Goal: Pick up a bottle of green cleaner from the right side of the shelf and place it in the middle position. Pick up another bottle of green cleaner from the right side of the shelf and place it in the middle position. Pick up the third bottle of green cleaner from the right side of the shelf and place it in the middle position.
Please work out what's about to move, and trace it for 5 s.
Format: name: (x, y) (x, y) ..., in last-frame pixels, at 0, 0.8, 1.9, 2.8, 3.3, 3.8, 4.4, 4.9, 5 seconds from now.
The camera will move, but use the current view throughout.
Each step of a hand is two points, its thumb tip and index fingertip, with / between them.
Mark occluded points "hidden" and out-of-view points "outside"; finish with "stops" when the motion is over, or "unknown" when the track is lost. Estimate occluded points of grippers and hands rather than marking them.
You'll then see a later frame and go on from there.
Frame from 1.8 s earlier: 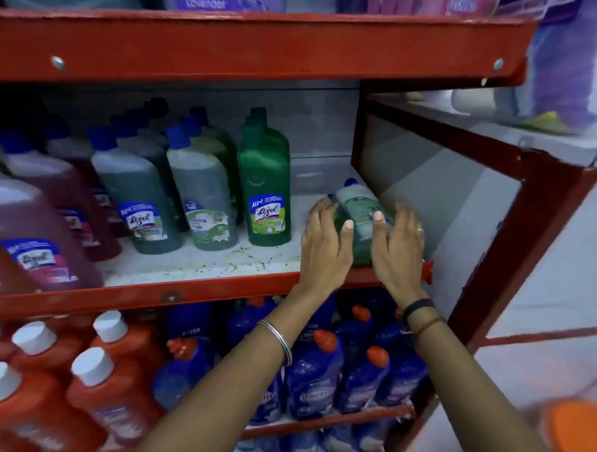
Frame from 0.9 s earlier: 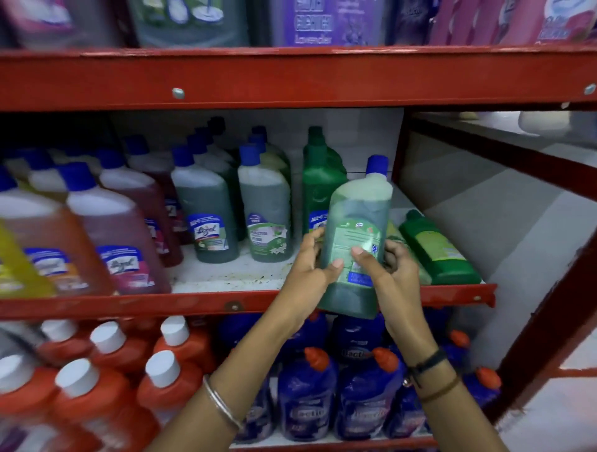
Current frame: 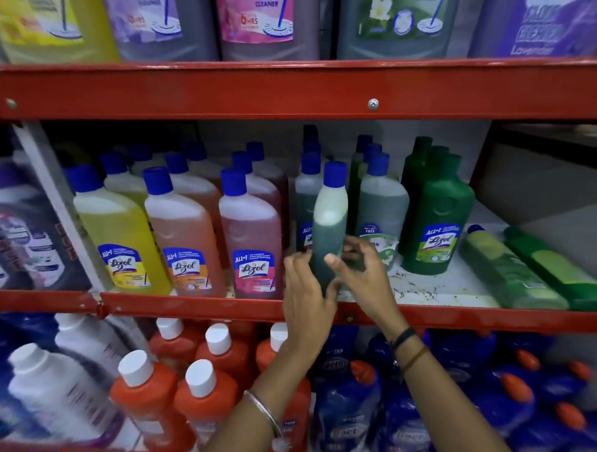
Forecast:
grey-green Lizol bottle with blue cap: (329, 229) (318, 232) (319, 237) stops
light green Bactin bottle with blue cap: (508, 270) (508, 270) (515, 262) (390, 236) (395, 233) (386, 232) stops
dark green Lizol bottle with green cap: (557, 269) (557, 269) (557, 269) (557, 269) (557, 269) (557, 269) (557, 269) (551, 266) (551, 257)
left hand: (334, 278)/(313, 255) (333, 287)/(292, 248) (525, 257)/(494, 261) (383, 275)/(366, 249) (383, 283)/(377, 261) (387, 285)/(351, 246) (510, 269)/(488, 235) (575, 278)/(529, 264) (570, 278)/(517, 253)
right hand: (327, 256)/(337, 238) (334, 253)/(335, 239) (524, 253)/(529, 268) (391, 264)/(401, 234) (382, 254)/(400, 235) (397, 246)/(397, 233) (521, 247)/(519, 244) (560, 267)/(556, 271) (559, 266)/(554, 261)

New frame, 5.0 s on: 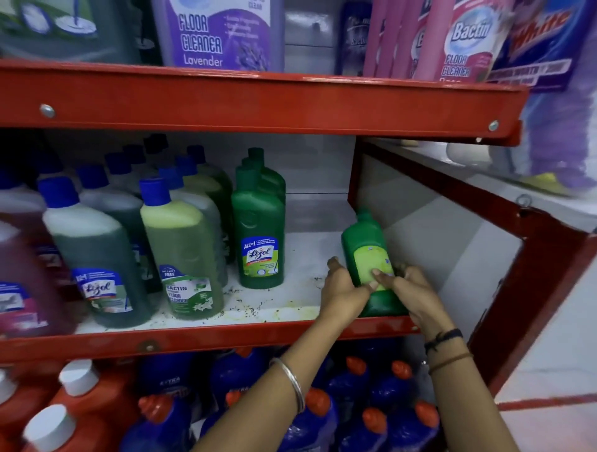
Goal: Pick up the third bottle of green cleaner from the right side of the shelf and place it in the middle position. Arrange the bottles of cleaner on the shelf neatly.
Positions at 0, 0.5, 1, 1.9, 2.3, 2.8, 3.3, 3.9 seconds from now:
light green Bactin bottle with blue cap: (185, 253) (185, 253) (185, 253) (185, 253) (185, 253) (185, 251) (177, 260) (175, 264)
dark green Lizol bottle with green cap: (371, 264) (290, 241) (263, 249) (259, 249) (262, 256) stops
left hand: (375, 284)/(340, 262) (275, 287)/(248, 241) (262, 306)/(240, 287) (245, 309)/(223, 253) (246, 329)/(227, 270) (137, 285)/(147, 258) (89, 322)/(134, 266) (55, 283)/(65, 265)
right hand: (371, 272)/(372, 268) (283, 276)/(302, 244) (231, 285)/(273, 256) (275, 261)/(273, 260) (282, 271)/(270, 276) (175, 280)/(211, 255) (187, 288)/(209, 268) (80, 292)/(137, 274)

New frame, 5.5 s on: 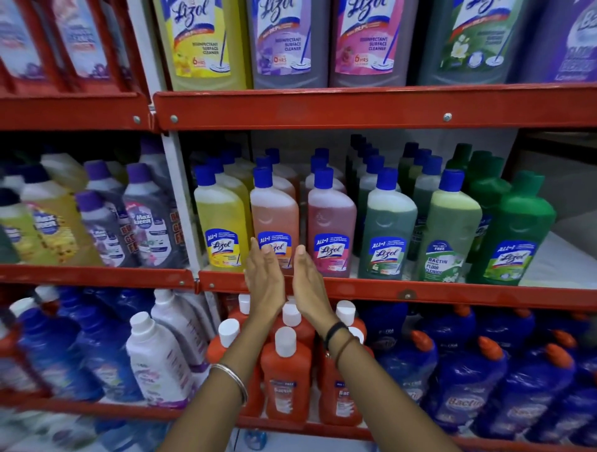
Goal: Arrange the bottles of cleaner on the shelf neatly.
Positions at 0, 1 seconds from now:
left hand: (267, 244)/(253, 236) (223, 240)/(203, 237)
right hand: (295, 250)/(293, 246) (255, 248)/(247, 248)

